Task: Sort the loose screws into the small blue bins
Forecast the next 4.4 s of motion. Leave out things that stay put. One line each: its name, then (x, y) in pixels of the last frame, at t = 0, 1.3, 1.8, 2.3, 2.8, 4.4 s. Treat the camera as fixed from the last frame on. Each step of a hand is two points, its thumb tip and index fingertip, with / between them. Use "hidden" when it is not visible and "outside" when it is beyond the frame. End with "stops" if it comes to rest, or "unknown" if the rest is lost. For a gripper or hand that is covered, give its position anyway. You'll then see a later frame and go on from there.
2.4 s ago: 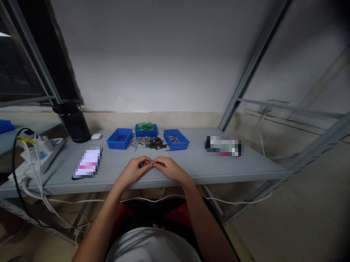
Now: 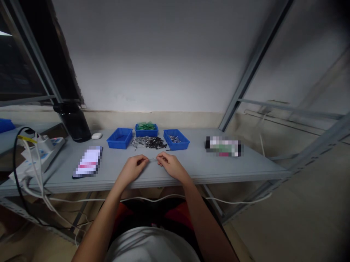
left hand: (149, 161)/(150, 165) (151, 163)/(154, 163) (151, 163)/(152, 165) (150, 165)/(151, 165) (149, 161)/(151, 164) (141, 146)/(143, 147)
right hand: (158, 159)/(157, 162) (154, 162)/(152, 165) (154, 162)/(151, 161) (156, 161)/(155, 163) (159, 158)/(158, 161) (156, 148)/(152, 150)

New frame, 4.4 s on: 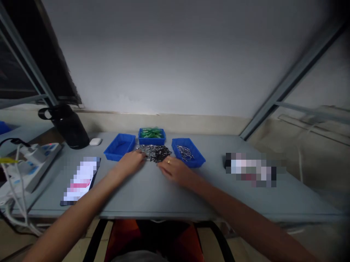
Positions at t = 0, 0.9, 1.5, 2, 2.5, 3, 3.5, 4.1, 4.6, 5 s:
silver screw: hidden (153, 162) (156, 165) (158, 168) (158, 161) (156, 159) (154, 159) (155, 160) (155, 164) (154, 158)
left hand: (143, 161)/(146, 161) (148, 163)/(147, 167) (152, 164)/(150, 170) (155, 168)/(155, 171) (154, 162)/(156, 164) (154, 159)/(155, 160) (151, 159)/(151, 158) (153, 162)/(154, 163) (154, 165)/(154, 168) (151, 158)/(152, 159)
right hand: (161, 168)/(157, 168) (159, 175)/(154, 174) (161, 170)/(157, 167) (161, 170)/(159, 172) (160, 162)/(160, 165) (156, 160)/(156, 164) (156, 162)/(154, 162) (155, 162)/(155, 162) (156, 164)/(155, 167) (157, 159)/(156, 163)

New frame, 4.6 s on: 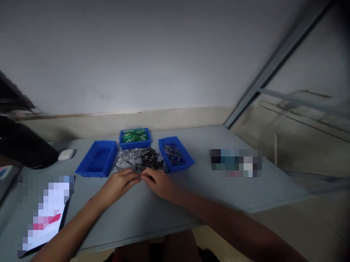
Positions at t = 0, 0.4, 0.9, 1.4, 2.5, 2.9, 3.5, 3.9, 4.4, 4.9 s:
left hand: (139, 180)/(139, 181) (134, 172)/(135, 173) (134, 174)/(137, 175) (135, 175)/(134, 178) (136, 176)/(132, 181) (137, 177)/(135, 181) (137, 177)/(135, 179) (138, 178)/(136, 179) (140, 180)/(137, 183) (140, 180)/(137, 182)

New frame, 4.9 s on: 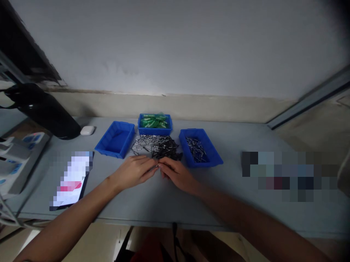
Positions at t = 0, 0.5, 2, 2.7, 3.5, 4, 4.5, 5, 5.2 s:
silver screw: (157, 166) (157, 164) (158, 160) (159, 162) (159, 159) (165, 167) (183, 159) hidden hidden
black screw: hidden hidden (170, 175) (170, 175) (170, 175) (170, 175) (170, 175) (161, 168) (158, 169)
left hand: (156, 168)/(152, 170) (156, 166)/(155, 166) (156, 162)/(157, 159) (158, 165)/(158, 163) (151, 160)/(152, 158) (161, 172)/(162, 170) (165, 180)/(166, 178) (159, 172)/(160, 170) (159, 171)/(160, 170)
right hand: (157, 165)/(158, 171) (159, 163)/(156, 167) (161, 163)/(158, 165) (159, 165)/(157, 167) (167, 161)/(164, 160) (168, 173)/(165, 170) (187, 160)/(183, 156) (167, 169)/(162, 166) (162, 166)/(158, 166)

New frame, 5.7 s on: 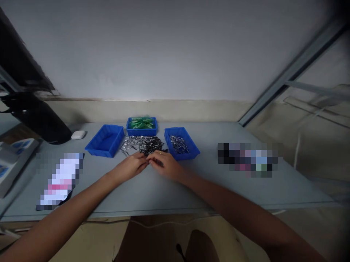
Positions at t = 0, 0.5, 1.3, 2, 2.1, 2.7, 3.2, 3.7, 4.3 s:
left hand: (147, 164)/(148, 166) (146, 165)/(147, 167) (142, 160)/(144, 157) (144, 159)/(145, 160) (145, 158)/(146, 160) (144, 161)/(145, 161) (145, 165)/(144, 167) (139, 166)/(139, 171) (144, 165)/(143, 167)
right hand: (150, 162)/(146, 162) (153, 160)/(149, 159) (147, 162)/(146, 162) (149, 163)/(148, 162) (148, 166)/(148, 164) (148, 165)/(147, 166) (148, 164)/(147, 164) (149, 167)/(148, 170) (148, 165)/(148, 167)

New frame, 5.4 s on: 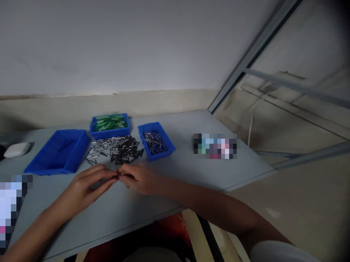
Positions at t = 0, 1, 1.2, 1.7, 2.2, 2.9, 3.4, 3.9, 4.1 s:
black screw: (118, 175) (116, 168) (116, 169) (118, 169) stops
left hand: (113, 180)/(117, 178) (114, 172)/(115, 167) (115, 174)/(117, 170) (116, 174)/(119, 169) (117, 177)/(119, 170) (116, 176)/(118, 170) (114, 176)/(116, 170) (115, 177)/(116, 172) (114, 174)/(115, 168)
right hand: (118, 179)/(115, 180) (119, 174)/(116, 173) (115, 172)/(120, 176) (117, 167)/(120, 171) (118, 173)/(120, 173) (120, 170)/(124, 170) stops

